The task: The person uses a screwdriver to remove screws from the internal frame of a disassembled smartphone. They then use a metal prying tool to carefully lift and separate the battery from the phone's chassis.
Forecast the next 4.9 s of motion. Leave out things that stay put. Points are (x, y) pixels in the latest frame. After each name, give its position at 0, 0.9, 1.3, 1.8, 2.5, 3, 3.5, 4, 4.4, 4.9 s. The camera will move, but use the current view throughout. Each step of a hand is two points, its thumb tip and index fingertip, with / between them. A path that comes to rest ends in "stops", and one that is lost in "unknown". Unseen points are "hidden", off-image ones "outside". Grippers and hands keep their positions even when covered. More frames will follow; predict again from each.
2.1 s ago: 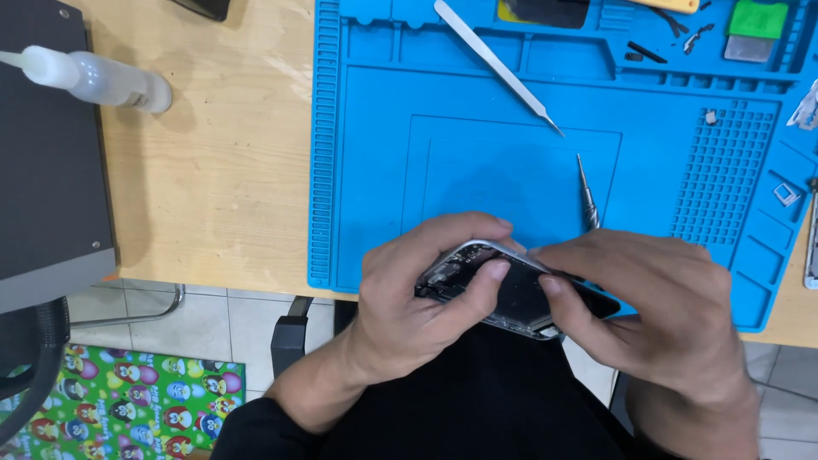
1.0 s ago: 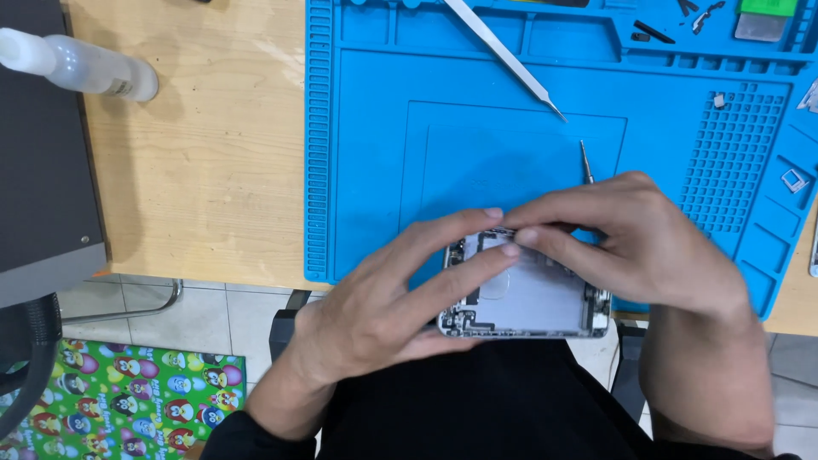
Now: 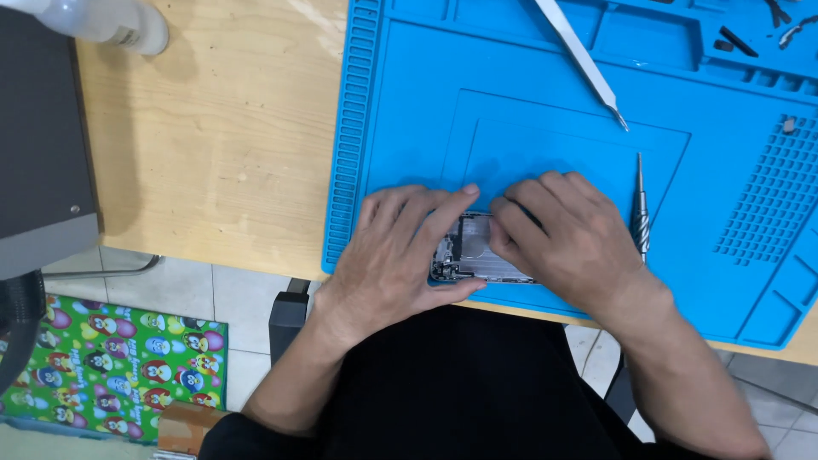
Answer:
open smartphone chassis: (492, 249) (485, 256) (487, 256) (489, 254) (508, 251) (511, 250) (536, 238) (540, 232) stops
metal precision screwdriver: (642, 226) (642, 226) (642, 226) (642, 226) (642, 226) (629, 231) (685, 294) (538, 289) (507, 272) (463, 261)
left hand: (491, 278)/(471, 191) (493, 276)/(476, 191) (493, 277)/(479, 193) (486, 282)/(481, 196) (472, 288)/(469, 212) (475, 287)/(466, 209) (506, 287)/(467, 207) (513, 279)/(469, 206) stops
right hand: (493, 208)/(506, 215) (493, 205)/(504, 219) (493, 206)/(503, 219) (495, 203)/(505, 219) (683, 251)/(701, 244) (618, 265)/(645, 253) (685, 323)/(715, 315) (567, 301)/(570, 300) (549, 276)/(552, 286) (516, 298)/(512, 272)

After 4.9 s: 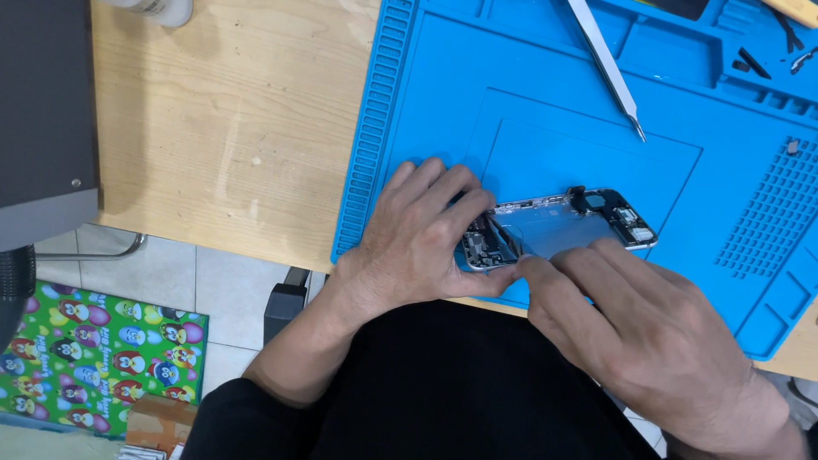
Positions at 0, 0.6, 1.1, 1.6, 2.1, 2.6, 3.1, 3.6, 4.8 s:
open smartphone chassis: (557, 230) (553, 231) (537, 236) (546, 229) (547, 228) (560, 233) (536, 240) (578, 210) (549, 182)
metal precision screwdriver: (514, 248) (496, 255) (525, 275) (626, 300) (638, 299) (677, 311) (780, 329) outside (635, 153)
left hand: (529, 273)/(484, 207) (524, 285)/(482, 206) (510, 278)/(486, 204) (517, 273)/(490, 200) (518, 276)/(491, 203) (533, 278)/(546, 187) (527, 240)/(619, 207) (563, 170)/(555, 133) (586, 178)/(581, 55)
right hand: (532, 295)/(530, 269) (509, 292)/(554, 315) (535, 301)/(541, 291) (612, 305)/(621, 299) (614, 299)/(622, 294) (654, 320)/(655, 304) (727, 337)/(740, 326) outside (555, 206)/(593, 149)

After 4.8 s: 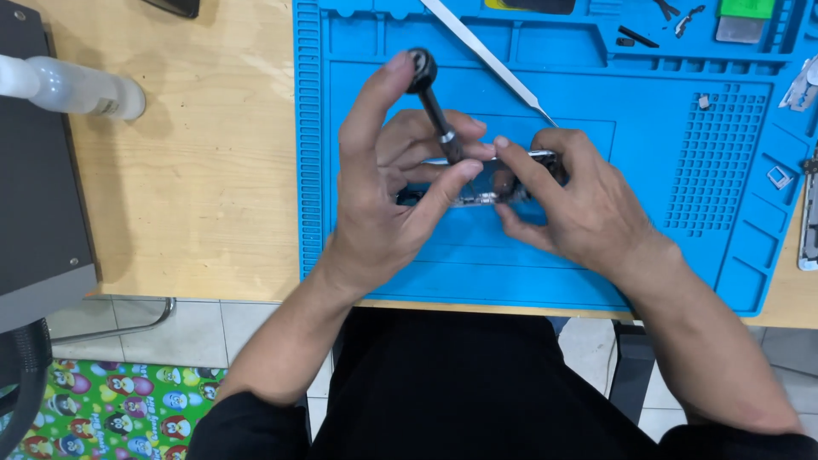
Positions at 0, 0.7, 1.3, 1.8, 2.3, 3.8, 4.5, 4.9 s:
open smartphone chassis: (481, 180) (480, 200) (471, 196) (471, 197) (472, 197) (478, 187) stops
metal precision screwdriver: (450, 143) (475, 173) (489, 179) (505, 184) (509, 185) (535, 150) (549, 134) (550, 132)
left hand: (476, 170)/(406, 74) (499, 204)/(467, 138) (510, 203)/(482, 148) (521, 208)/(501, 149) (524, 208)/(504, 154) (550, 133)/(553, 84) (560, 143)/(571, 89) (556, 141)/(572, 87)
right hand: (498, 201)/(504, 143) (497, 225)/(509, 169) (501, 231)/(510, 172) (502, 226)/(515, 181) (502, 229)/(516, 180) (488, 206)/(532, 162) (491, 212)/(544, 178) (491, 211)/(543, 177)

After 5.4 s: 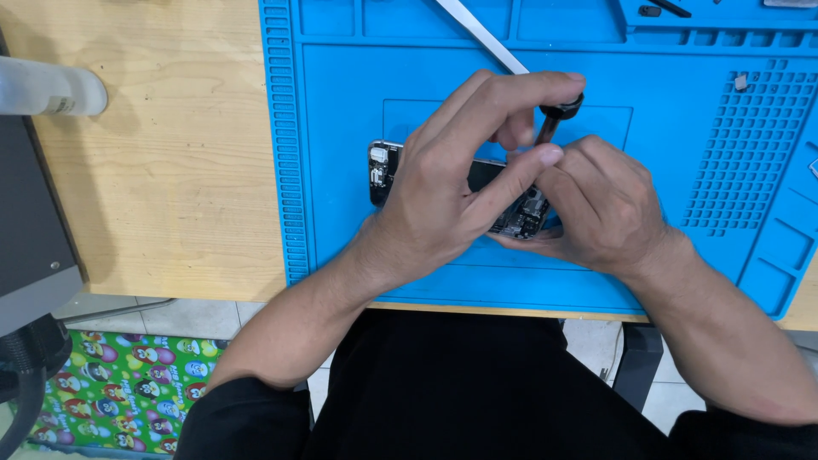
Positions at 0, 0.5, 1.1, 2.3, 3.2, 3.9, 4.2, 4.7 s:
metal precision screwdriver: (543, 141) (539, 139) (534, 135) (542, 171) (513, 151) (512, 143) (518, 137) (524, 138)
left hand: (556, 149)/(570, 89) (551, 150)/(568, 87) (546, 142)/(563, 78) (562, 176)/(578, 124) (534, 155)/(538, 97) (534, 148)/(536, 92) (530, 144)/(546, 80) (534, 145)/(548, 85)
right hand: (479, 207)/(524, 158) (484, 211)/(533, 170) (476, 217)/(530, 163) (490, 234)/(546, 184) (490, 218)/(532, 157) stops

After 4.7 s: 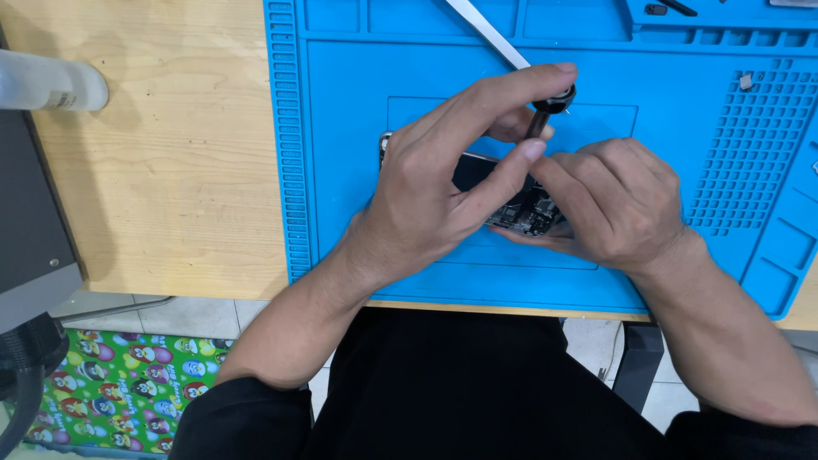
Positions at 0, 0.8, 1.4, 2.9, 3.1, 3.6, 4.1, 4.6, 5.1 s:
open smartphone chassis: (469, 179) (468, 179) (468, 182) (474, 203) (473, 212) stops
metal precision screwdriver: (532, 135) (527, 154) (529, 137) (503, 146) (507, 155) (504, 160) stops
left hand: (541, 144)/(558, 83) (535, 137)/(562, 74) (544, 148)/(557, 87) (517, 122)/(518, 50) (524, 129)/(523, 62) (523, 139)/(524, 76) (521, 137)/(523, 77) (513, 133)/(523, 77) (525, 139)/(523, 79)
right hand: (492, 212)/(533, 154) (488, 222)/(536, 161) (485, 219)/(531, 154) (497, 234)/(516, 158) (500, 249)/(514, 174) (495, 245)/(511, 187) stops

